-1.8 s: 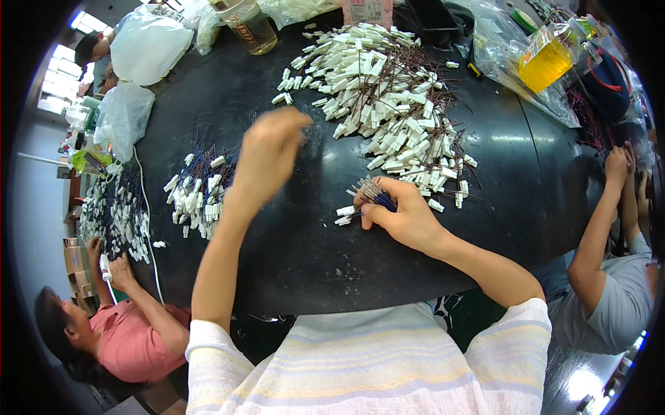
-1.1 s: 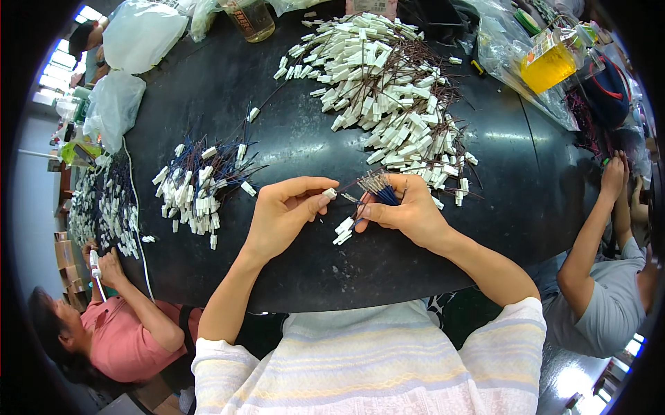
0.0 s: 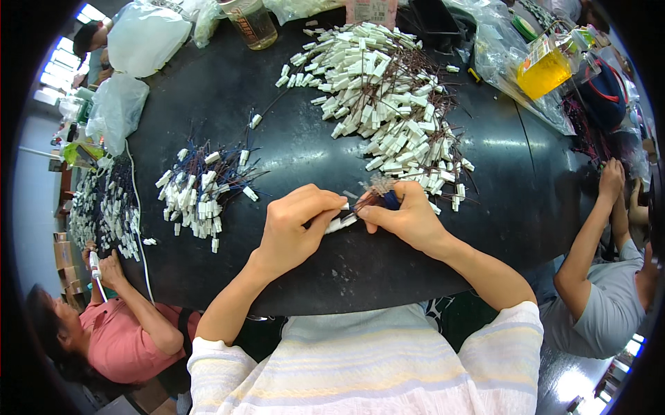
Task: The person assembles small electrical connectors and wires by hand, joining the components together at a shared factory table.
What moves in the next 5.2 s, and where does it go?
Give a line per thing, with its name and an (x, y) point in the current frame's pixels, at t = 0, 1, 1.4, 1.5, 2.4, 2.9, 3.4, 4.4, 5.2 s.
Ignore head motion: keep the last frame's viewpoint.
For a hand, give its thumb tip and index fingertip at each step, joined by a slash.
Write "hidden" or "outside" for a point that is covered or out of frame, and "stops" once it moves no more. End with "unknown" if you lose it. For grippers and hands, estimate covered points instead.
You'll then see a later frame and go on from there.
white connector with brown wire: (335, 227) (349, 226) (349, 231) (351, 233) hidden hidden hidden hidden hidden
white connector with brown wire: (342, 205) (330, 200) (329, 214) (330, 217) hidden hidden hidden hidden hidden
white connector with brown wire: hidden (321, 187) (332, 202) (335, 204) (341, 221) hidden hidden hidden hidden
white connector with brown wire: (255, 121) (255, 121) (255, 121) (255, 121) (255, 121) (257, 120) (304, 175) (333, 211) (337, 214)
left hand: (334, 209)/(340, 202) (314, 190)/(314, 180) (324, 209)/(328, 196) (325, 209)/(329, 197) (345, 226)/(346, 212) (246, 130)/(244, 111) (296, 175)/(297, 169) (328, 214)/(330, 201) (337, 157)/(334, 139)

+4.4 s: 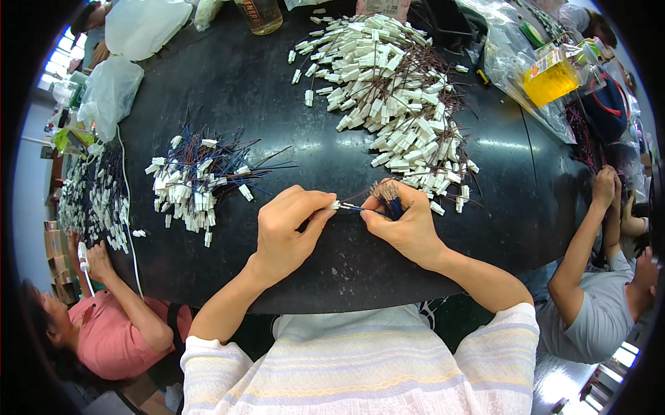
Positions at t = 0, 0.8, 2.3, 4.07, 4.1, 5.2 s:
white connector with brown wire: (332, 205) (337, 209) (339, 218) (347, 222) (347, 224) (344, 216)
white connector with brown wire: (309, 98) (309, 98) (309, 98) (344, 208) (345, 210) (340, 200)
left hand: (330, 209)/(332, 196) (340, 150)/(338, 131) (325, 145)/(324, 127) (338, 211)/(340, 205) (338, 212)/(341, 206) (296, 84)/(291, 75)

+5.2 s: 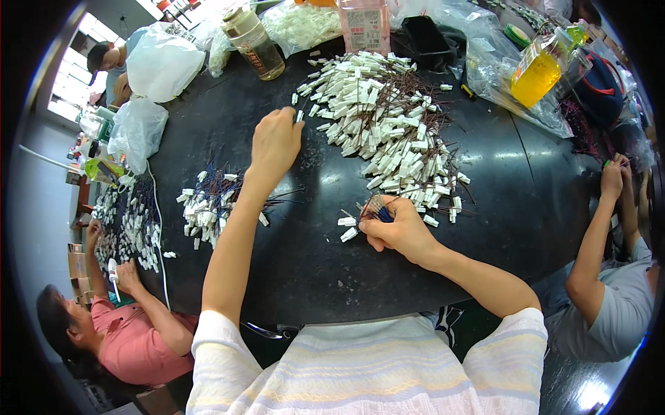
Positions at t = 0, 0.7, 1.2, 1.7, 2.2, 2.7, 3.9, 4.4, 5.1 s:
white connector with brown wire: (349, 234) (349, 243) (349, 244) (359, 255) (354, 251) hidden hidden hidden hidden
white connector with brown wire: (346, 221) (345, 230) (345, 232) (353, 252) (347, 241) hidden hidden hidden hidden
white connector with brown wire: (299, 116) (329, 219) (332, 225) (346, 238) (345, 234) (337, 235) hidden hidden hidden
white connector with brown wire: hidden hidden hidden hidden hidden hidden (319, 182) (333, 219) (316, 208)
left hand: (301, 123)/(296, 116) (326, 226)/(324, 216) (328, 230)/(330, 220) (338, 238)/(344, 231) (340, 237)/(344, 229) (350, 238)/(344, 233) (310, 179)/(317, 175) (327, 215)/(336, 208) (307, 206)/(314, 201)
right hand: (361, 223)/(364, 223) (363, 230)/(363, 232) (363, 231)/(366, 235) (361, 236)/(360, 236) (360, 235)/(362, 234) (357, 233)/(360, 231) (364, 216)/(367, 219) (365, 228)/(369, 227) (359, 221)/(361, 218)

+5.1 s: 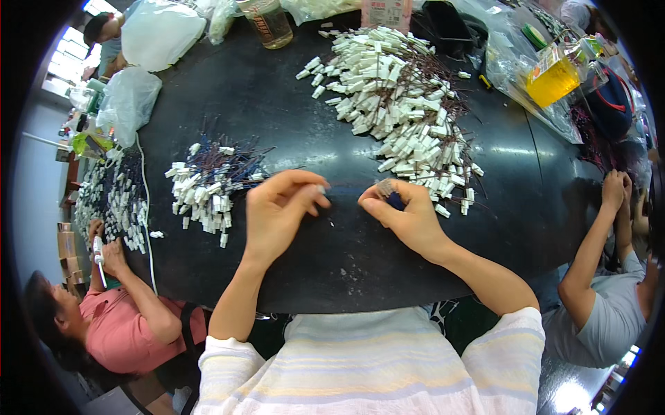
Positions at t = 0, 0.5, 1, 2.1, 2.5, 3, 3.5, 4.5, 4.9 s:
bundle of blue wires: (392, 197) (380, 189) (388, 190) (394, 202) (383, 208) (374, 193) (386, 199) (384, 203) (380, 197)
white connector with brown wire: hidden hidden (305, 141) (346, 208) (356, 213) (348, 200) (352, 211) (360, 222) (355, 209)
white connector with brown wire: hidden hidden (298, 90) (298, 90) (298, 90) (292, 91) (340, 197) (358, 214) (354, 202)
left hand: (310, 188)/(318, 182) (305, 75)/(308, 60) (308, 143)/(313, 128) (336, 211)/(337, 204) (346, 215)/(349, 209) (296, 93)/(293, 82) (340, 201)/(341, 192) (355, 218)/(356, 208) (313, 169)/(318, 156)
right hand: (367, 207)/(368, 204) (379, 194)/(370, 196) (379, 199)/(379, 202) (374, 214)/(378, 212) (368, 218)/(370, 211) (372, 205)/(373, 205) (371, 211)/(375, 211) (369, 214)/(372, 214) (374, 210)/(376, 211)

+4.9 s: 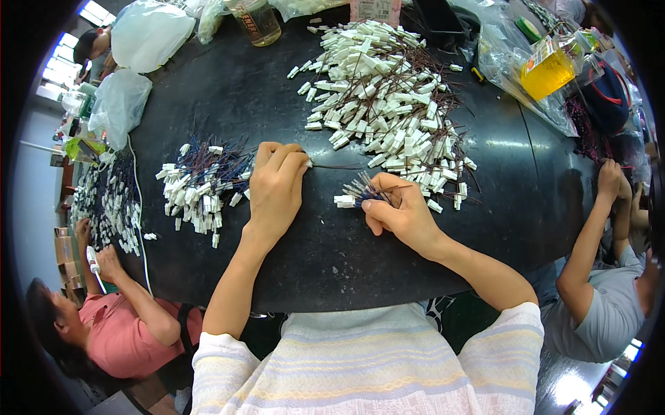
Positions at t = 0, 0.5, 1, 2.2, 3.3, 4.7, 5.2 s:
white connector with brown wire: (308, 164) (329, 196) (340, 201) (348, 208) (345, 202) hidden hidden
white connector with brown wire: hidden hidden hidden hidden (335, 194) (348, 205) (350, 210)
left hand: (303, 166)/(307, 152) (327, 203)/(327, 192) (332, 206)/(336, 196) (340, 213)/(342, 205) (332, 200)/(330, 191) (335, 215)/(342, 207) (341, 216)/(346, 209)

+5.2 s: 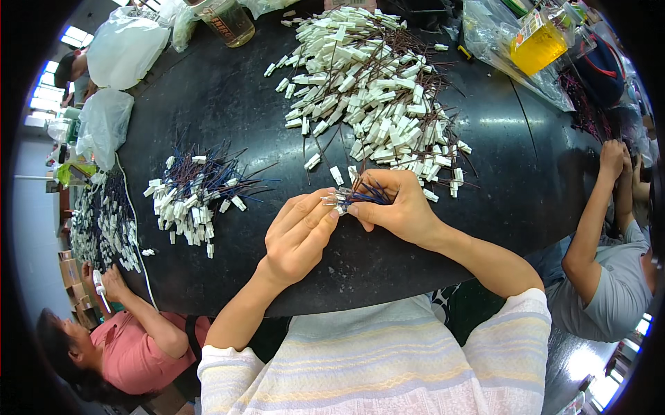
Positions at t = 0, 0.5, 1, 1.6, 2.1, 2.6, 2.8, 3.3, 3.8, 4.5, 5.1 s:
bundle of blue wires: (367, 195) (360, 195) (373, 183) (371, 183) (372, 190) (366, 193) (366, 191) (370, 187) (377, 181) (373, 184) (376, 191)
white connector with brown wire: (340, 209) (325, 220) hidden hidden hidden hidden hidden hidden hidden hidden hidden
white connector with brown wire: (313, 162) (313, 162) (313, 162) (307, 172) (323, 201) (337, 208) (332, 211) (333, 197) (344, 201) (337, 206) (341, 220)
white connector with brown wire: (337, 175) (337, 175) (337, 175) (337, 175) (337, 175) (337, 175) (337, 175) (319, 175) (301, 175) (321, 199) (338, 208)
left hand: (331, 216)/(335, 210) (341, 220)/(331, 205) (196, 218)/(194, 209) (311, 179)/(308, 171) (323, 206)/(325, 193) (335, 212)/(337, 200) (319, 175)/(327, 158) (347, 212)/(347, 199) (302, 176)/(306, 169) (321, 205)/(325, 187) (331, 213)/(333, 207)
right hand: (352, 211)/(358, 209) (347, 211)/(350, 211) (359, 198)/(363, 195) (357, 196)/(363, 193) (355, 205)/(361, 200) (353, 206)/(356, 202) (353, 204)/(357, 205) (356, 197)/(361, 200) (368, 194)/(371, 193) (358, 197)/(362, 196) (357, 206)/(359, 206)

